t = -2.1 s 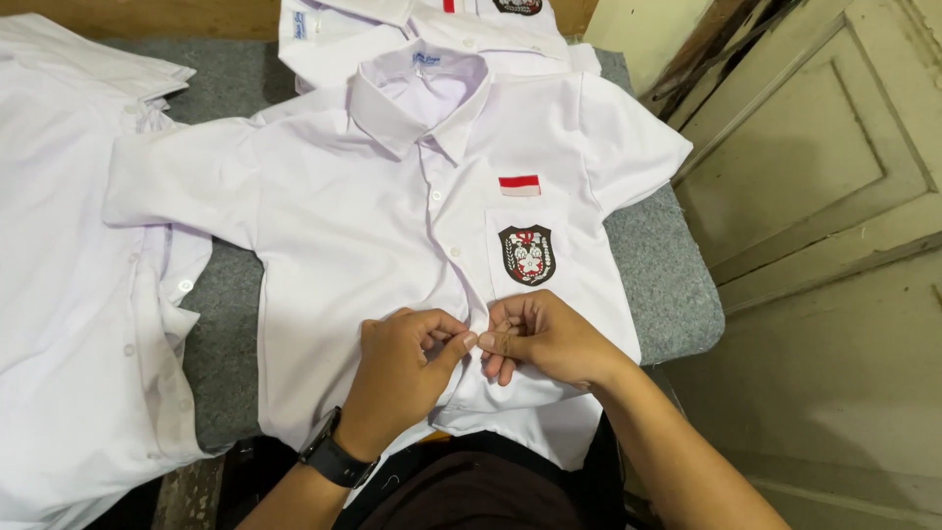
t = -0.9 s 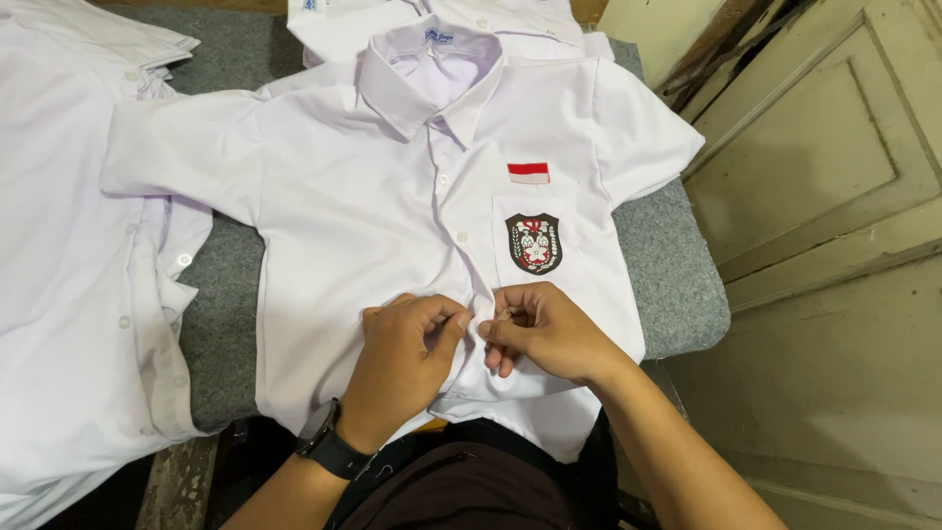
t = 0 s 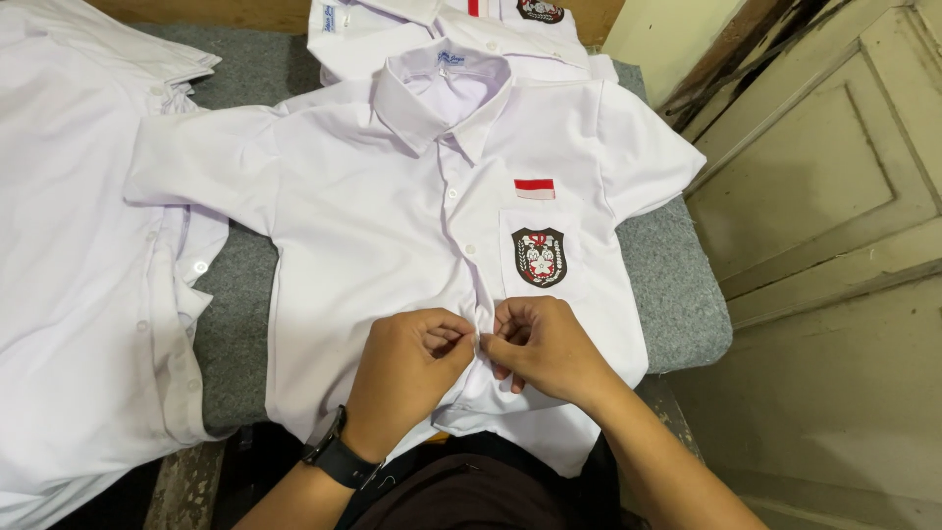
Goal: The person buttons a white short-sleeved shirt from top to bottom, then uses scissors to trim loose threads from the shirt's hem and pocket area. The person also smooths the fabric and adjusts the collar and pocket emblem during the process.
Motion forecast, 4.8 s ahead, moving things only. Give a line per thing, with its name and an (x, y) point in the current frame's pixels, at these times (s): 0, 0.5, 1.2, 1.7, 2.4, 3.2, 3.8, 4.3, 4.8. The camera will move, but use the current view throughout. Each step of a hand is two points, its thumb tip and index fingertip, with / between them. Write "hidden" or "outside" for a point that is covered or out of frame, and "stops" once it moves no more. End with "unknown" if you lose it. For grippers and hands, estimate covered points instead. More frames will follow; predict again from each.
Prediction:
left hand: (472, 339)/(479, 338) (473, 348)/(475, 333) (469, 345)/(488, 336) (472, 340)/(479, 328) (473, 340)/(480, 327) (470, 329)/(462, 341) (461, 333)/(461, 328) (467, 331)/(463, 327) (465, 333)/(452, 328)
right hand: (478, 340)/(499, 355) (477, 339)/(502, 355) (484, 347)/(490, 357) (476, 341)/(492, 354) (485, 348)/(482, 343) (458, 352)/(474, 352) (468, 358)/(476, 350) (471, 354)/(482, 348) (468, 364)/(475, 360)

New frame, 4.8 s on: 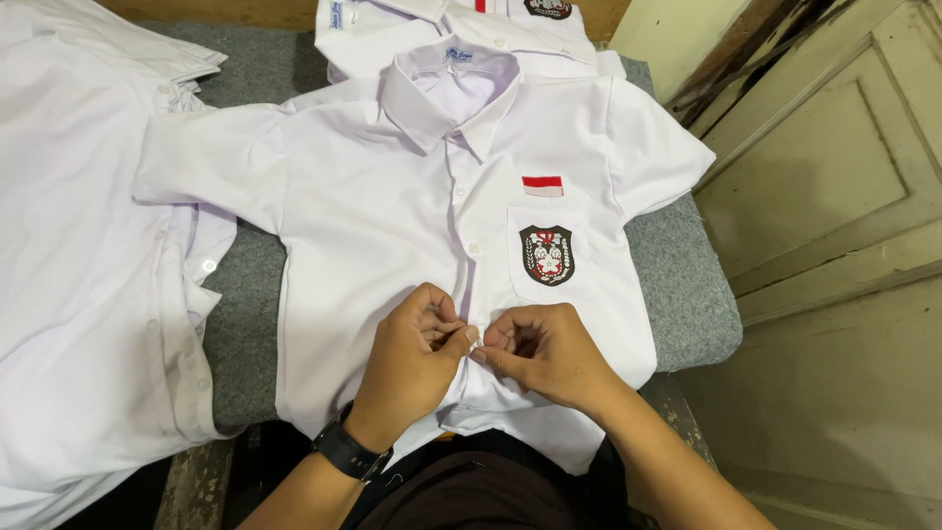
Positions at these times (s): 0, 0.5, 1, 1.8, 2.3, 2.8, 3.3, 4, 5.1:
white short-sleeved shirt with pocket emblem: (464, 290) (464, 292) (465, 292) (467, 291) (465, 292) (467, 291) (466, 284) (463, 293) (460, 191)
left hand: (472, 331)/(459, 327) (469, 333)/(453, 328) (476, 344)/(457, 318) (485, 343)/(462, 324) (475, 340)/(446, 331) (482, 347)/(468, 311) (285, 224)/(266, 224) (341, 171)/(301, 131) (384, 352)/(371, 279)
right hand: (475, 363)/(482, 359) (477, 353)/(495, 362) (488, 348)/(498, 363) (483, 343)/(496, 357) (488, 345)/(495, 356) (476, 350)/(512, 360) (632, 224)/(641, 238) (583, 134)/(611, 91) (523, 338)/(532, 269)

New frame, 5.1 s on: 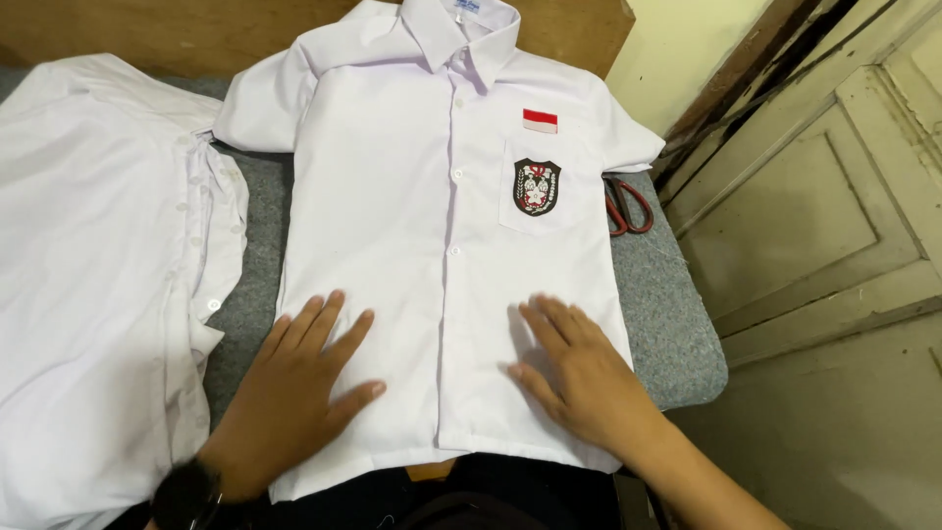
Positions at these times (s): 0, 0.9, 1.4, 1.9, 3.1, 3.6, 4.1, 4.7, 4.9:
left hand: (379, 386)/(368, 315) (423, 410)/(418, 410) (453, 351)/(456, 336) (489, 340)/(494, 351) (483, 333)/(492, 340) (466, 347)/(461, 335) (467, 341)/(468, 344) stops
right hand: (512, 373)/(521, 306) (515, 401)/(509, 375) (471, 346)/(480, 341) (492, 341)/(489, 348) (487, 338)/(494, 343) (486, 341)/(488, 349) (481, 345)/(491, 351) (474, 349)/(482, 354) (473, 350)/(482, 355)

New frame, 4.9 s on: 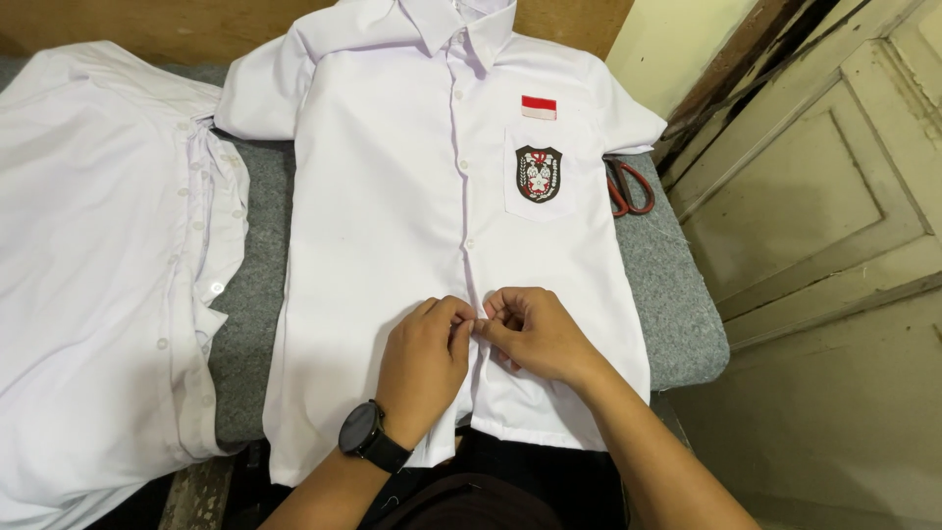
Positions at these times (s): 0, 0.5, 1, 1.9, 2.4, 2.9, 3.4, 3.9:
left hand: (465, 324)/(469, 319) (463, 322)/(456, 325) (461, 322)/(455, 323) (459, 324)/(458, 318) (465, 320)/(479, 310) (460, 318)/(478, 316) (462, 314)/(447, 307) (460, 313)/(447, 311)
right hand: (474, 330)/(483, 336) (483, 325)/(486, 331) (480, 327)/(481, 333) (481, 328)/(481, 332) (473, 330)/(478, 325) (478, 350)/(468, 333) (472, 353)/(464, 334) (480, 330)/(477, 317)

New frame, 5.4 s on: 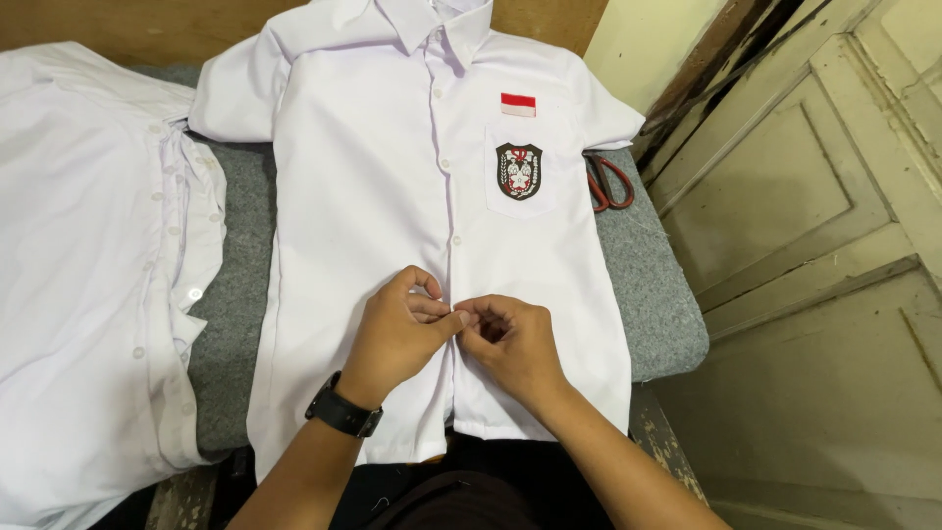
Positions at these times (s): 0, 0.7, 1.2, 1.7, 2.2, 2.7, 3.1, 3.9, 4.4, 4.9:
left hand: (460, 317)/(439, 302) (455, 303)/(437, 299) (452, 302)/(428, 299) (455, 304)/(432, 295) (455, 320)/(433, 301) (449, 318)/(431, 306) (447, 308)/(432, 308) (429, 371)/(408, 345) (438, 435)/(437, 449) (329, 371)/(300, 345)
right hand: (458, 323)/(460, 312) (463, 327)/(471, 287) (455, 324)/(467, 311) (461, 321)/(467, 319) (466, 324)/(466, 327) (465, 318)/(464, 327) (466, 319)/(466, 326) (485, 379)/(501, 362) (515, 424)/(510, 414) (554, 380)/(561, 368)

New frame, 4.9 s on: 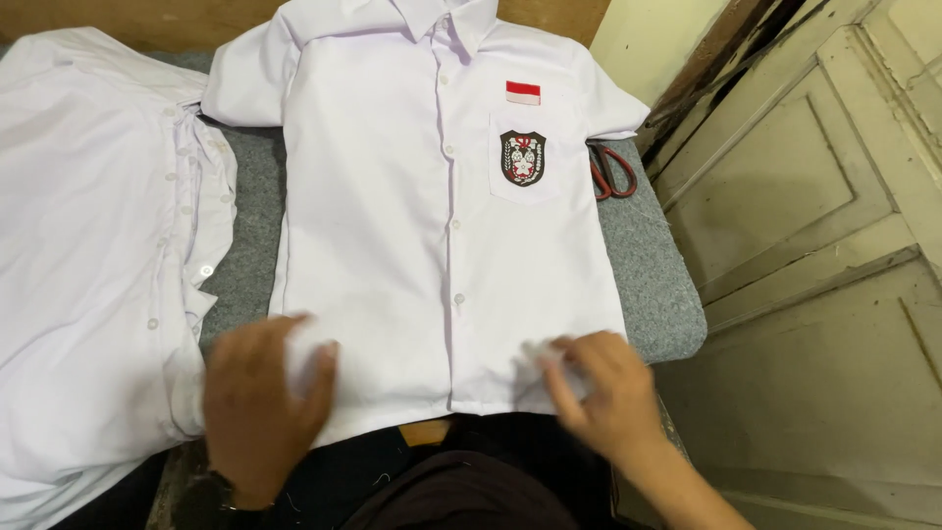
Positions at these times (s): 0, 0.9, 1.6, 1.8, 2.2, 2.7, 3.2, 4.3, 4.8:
white short-sleeved shirt with pocket emblem: (450, 209) (442, 228) (441, 230) (441, 229) (439, 229) (437, 232) (436, 240) (436, 240) (439, 233)
left hand: (330, 345)/(303, 320) (283, 253)/(262, 278) (446, 350)/(411, 262) (448, 369)/(404, 261) (449, 365)/(404, 262) (368, 455)/(364, 487) (446, 430)/(465, 440) (445, 445)/(437, 415) (442, 442)/(430, 402)
right hand: (547, 359)/(555, 348) (593, 250)/(611, 268) (440, 297)/(433, 288) (433, 294)/(433, 299) (450, 312)/(472, 343) (430, 439)/(437, 409) (434, 490)/(431, 504) (483, 433)/(487, 454) (454, 454)/(453, 443)

